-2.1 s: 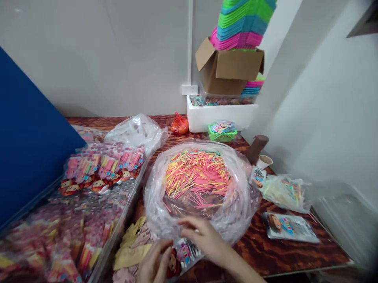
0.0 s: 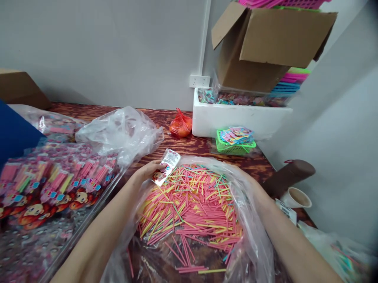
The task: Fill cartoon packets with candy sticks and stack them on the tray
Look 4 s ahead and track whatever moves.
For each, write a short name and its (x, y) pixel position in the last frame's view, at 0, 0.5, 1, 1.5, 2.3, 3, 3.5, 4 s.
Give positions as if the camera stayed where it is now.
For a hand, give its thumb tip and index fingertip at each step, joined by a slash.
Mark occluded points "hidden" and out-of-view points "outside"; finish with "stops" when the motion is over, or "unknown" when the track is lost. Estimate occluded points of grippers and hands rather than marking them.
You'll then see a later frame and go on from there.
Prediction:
large clear plastic bag of candy sticks: (190, 224) (184, 244) (181, 257) outside outside (204, 281) outside (169, 279)
stack of empty cartoon packets: (166, 167) (151, 188) (147, 191) outside outside outside outside outside
left hand: (169, 167)/(167, 167) (155, 187)/(154, 184) (151, 189)/(148, 186) outside outside outside outside outside

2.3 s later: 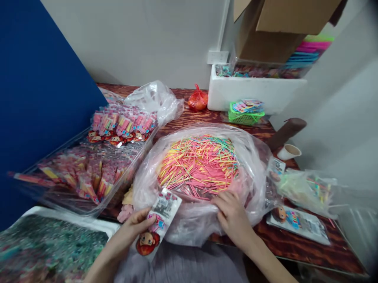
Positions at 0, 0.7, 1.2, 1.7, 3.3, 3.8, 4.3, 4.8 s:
large clear plastic bag of candy sticks: (200, 177) (215, 163) (201, 180) (193, 175) stops
stack of empty cartoon packets: (158, 224) (160, 130) (149, 200) (153, 207) (187, 214) (192, 211) (188, 217) (186, 217)
left hand: (159, 219)/(161, 217) (160, 129)/(157, 127) (153, 195)/(151, 194) (154, 206)/(158, 201) unknown
right hand: (220, 208)/(210, 209) (221, 164)/(218, 164) (211, 218)/(201, 216) (208, 209)/(204, 202) (216, 205)/(210, 197) (214, 204)/(208, 197) (200, 203)/(198, 193) (198, 196)/(197, 200)

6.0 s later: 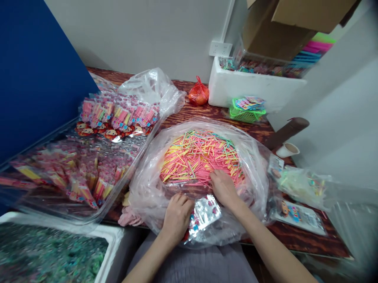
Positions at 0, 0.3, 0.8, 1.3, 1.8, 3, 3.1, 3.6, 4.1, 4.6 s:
cartoon candy packet: hidden hidden hidden hidden hidden (181, 201) (180, 201) (176, 206) (180, 209) (183, 210)
left hand: (193, 206)/(195, 208) (193, 205)/(195, 208) (193, 205)/(195, 208) (193, 205)/(195, 206) (192, 205)/(195, 204) (186, 188)/(182, 187) (183, 188)/(180, 188) (178, 187)/(176, 185) (181, 190)/(182, 187) (183, 195)/(186, 192)
right hand: (211, 180)/(210, 180) (205, 182)/(205, 181) (204, 178)/(202, 179) (221, 181)/(219, 179) (217, 183)/(215, 185) (220, 195)/(215, 197) stops

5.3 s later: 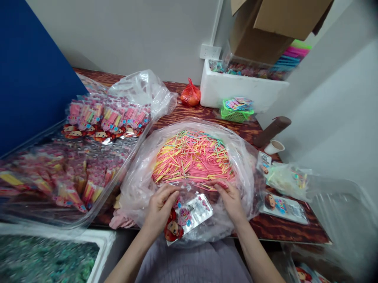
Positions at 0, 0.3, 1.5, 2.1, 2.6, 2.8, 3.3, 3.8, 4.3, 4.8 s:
cartoon candy packet: (176, 209) (175, 211) (169, 210) (170, 210) (161, 217) (152, 214) (150, 216) (146, 195) (147, 195) (151, 192)
small bunch of candy sticks: hidden hidden (209, 164) (188, 180) (165, 206) (153, 204) (152, 206) (144, 186) (144, 188) (147, 187)
left hand: (178, 192)/(183, 191) (176, 197)/(181, 195) (172, 193)/(176, 193) (174, 196)/(179, 193) (162, 197)/(163, 192) (148, 194)/(146, 192) (144, 193)/(145, 192) (136, 179)/(136, 179) (135, 175)/(136, 174) (155, 196)/(136, 181)
right hand: (214, 184)/(209, 184) (207, 176)/(202, 176) (205, 163)/(204, 166) (183, 178)/(179, 176) (172, 185)/(166, 182) (165, 176)/(163, 176) (159, 171)/(158, 171) (165, 158)/(165, 161) (169, 153)/(171, 156) (191, 182)/(190, 185)

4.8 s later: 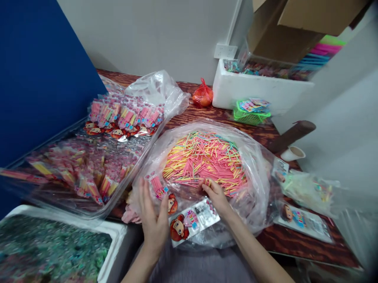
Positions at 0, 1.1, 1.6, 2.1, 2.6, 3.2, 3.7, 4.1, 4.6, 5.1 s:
cartoon candy packet: hidden hidden hidden hidden (185, 213) (183, 223) (182, 213) (190, 217) (189, 212) (185, 214)
small bunch of candy sticks: hidden hidden hidden hidden (210, 190) (212, 195) (213, 194) (212, 174) (194, 195) (190, 201)
left hand: (167, 195)/(150, 179) (198, 207)/(197, 210) (197, 208)/(198, 211) (197, 209)/(199, 213) (187, 194)/(185, 199) (185, 194)/(184, 203) (181, 194)/(183, 193) (193, 200)/(196, 207) (190, 200)/(195, 201) (185, 200)/(189, 194)
right hand: (202, 184)/(201, 187) (211, 192)/(208, 193) (195, 184)/(193, 186) (194, 176)/(194, 178) (206, 191)/(204, 192) (208, 195)/(204, 196) (208, 195)/(204, 195) (216, 167)/(211, 168) (199, 187)/(194, 179) (215, 186)/(213, 189)

